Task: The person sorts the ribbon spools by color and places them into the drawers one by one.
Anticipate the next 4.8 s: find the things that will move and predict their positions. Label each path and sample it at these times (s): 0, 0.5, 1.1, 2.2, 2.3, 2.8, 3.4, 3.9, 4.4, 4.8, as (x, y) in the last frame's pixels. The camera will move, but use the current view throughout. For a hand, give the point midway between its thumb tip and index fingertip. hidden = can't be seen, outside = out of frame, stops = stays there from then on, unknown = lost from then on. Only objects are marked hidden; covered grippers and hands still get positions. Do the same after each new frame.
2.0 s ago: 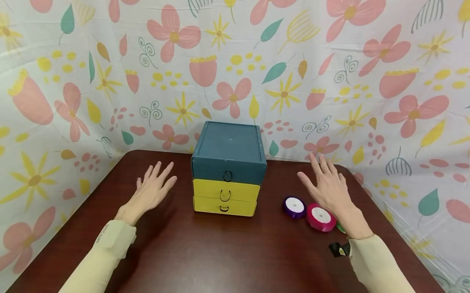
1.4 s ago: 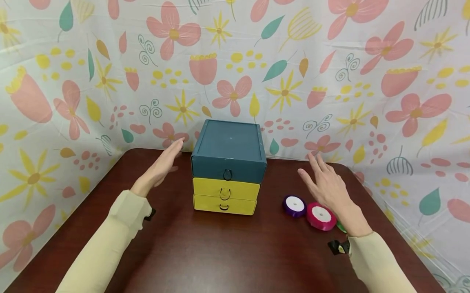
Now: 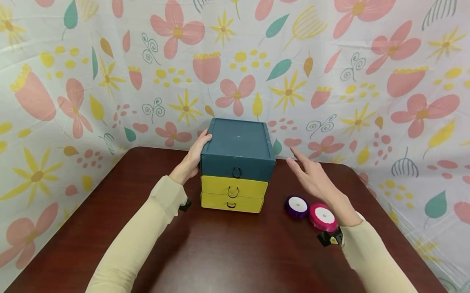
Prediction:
teal and yellow drawer cabinet: (237, 155) (245, 154) stops
teal drawer: (237, 165) (246, 163) (247, 163) (247, 163) (248, 163) (247, 163) (248, 165) stops
yellow drawer with black loop: (234, 187) (242, 185) stops
left hand: (217, 131) (224, 130) stops
right hand: (297, 154) (301, 150) (307, 155) (253, 177) (253, 177) (251, 178) (251, 181) (252, 185) (252, 188) (252, 190)

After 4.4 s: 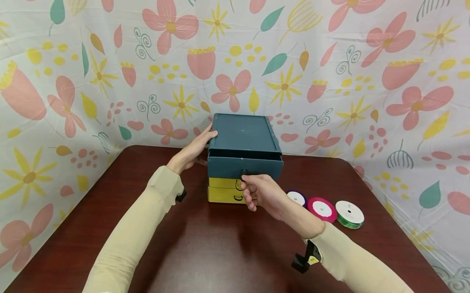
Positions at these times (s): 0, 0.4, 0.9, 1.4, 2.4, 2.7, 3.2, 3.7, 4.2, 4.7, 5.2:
teal drawer: (245, 164) (245, 164) (245, 166) (245, 168) (245, 171) (245, 172) stops
right hand: (249, 184) (250, 186) (250, 189) (250, 194) (250, 202) (250, 204) (250, 208) (250, 212) (251, 210) (265, 214) (304, 174)

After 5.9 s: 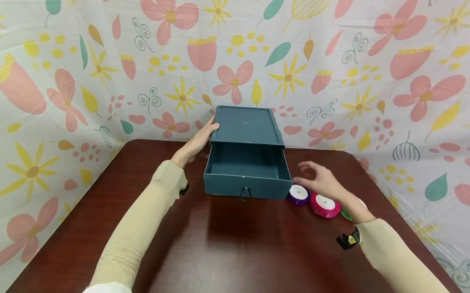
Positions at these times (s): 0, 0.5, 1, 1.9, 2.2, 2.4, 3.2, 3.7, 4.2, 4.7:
purple ribbon spool: (298, 194) (297, 193) (295, 193) (294, 181) (295, 177) (296, 173) (300, 160) (305, 150) (303, 143) (295, 139)
right hand: (304, 173) (297, 191) (297, 192) (296, 181) (297, 177) (298, 174) (302, 158) (303, 150) (300, 144) (294, 140)

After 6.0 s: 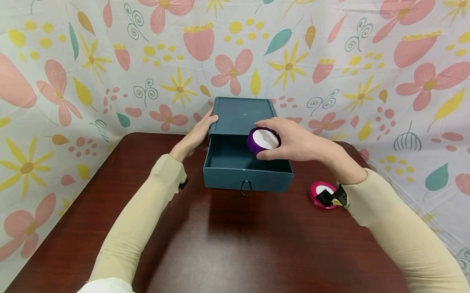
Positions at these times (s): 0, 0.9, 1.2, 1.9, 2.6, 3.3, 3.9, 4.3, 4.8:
purple ribbon spool: (264, 142) (251, 154) (249, 156) (246, 159) stops
right hand: (264, 141) (253, 155) (252, 157) (251, 159) (250, 157) (257, 162) (252, 210) (253, 209) (248, 207)

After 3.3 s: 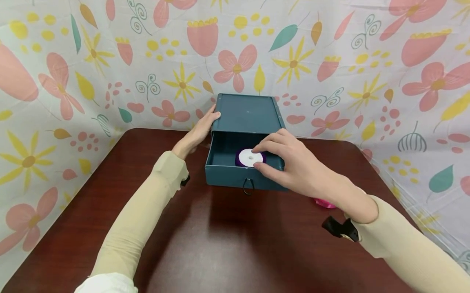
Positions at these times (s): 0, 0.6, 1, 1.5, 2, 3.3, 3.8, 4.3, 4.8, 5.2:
teal drawer: (250, 160) (250, 160) (250, 160) (250, 160) (250, 159) (251, 156) (251, 152) (250, 149) (250, 147) (250, 145)
right hand: (261, 161) (255, 209) (256, 208) (250, 206) (250, 203) (251, 193) (252, 186) (252, 177) (251, 170) (251, 167)

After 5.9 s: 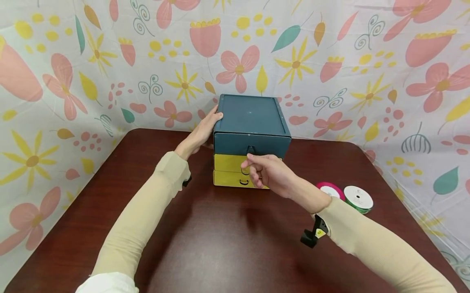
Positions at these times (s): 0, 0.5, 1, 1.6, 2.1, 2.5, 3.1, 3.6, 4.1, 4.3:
right hand: (252, 162) (252, 160) (255, 172) stops

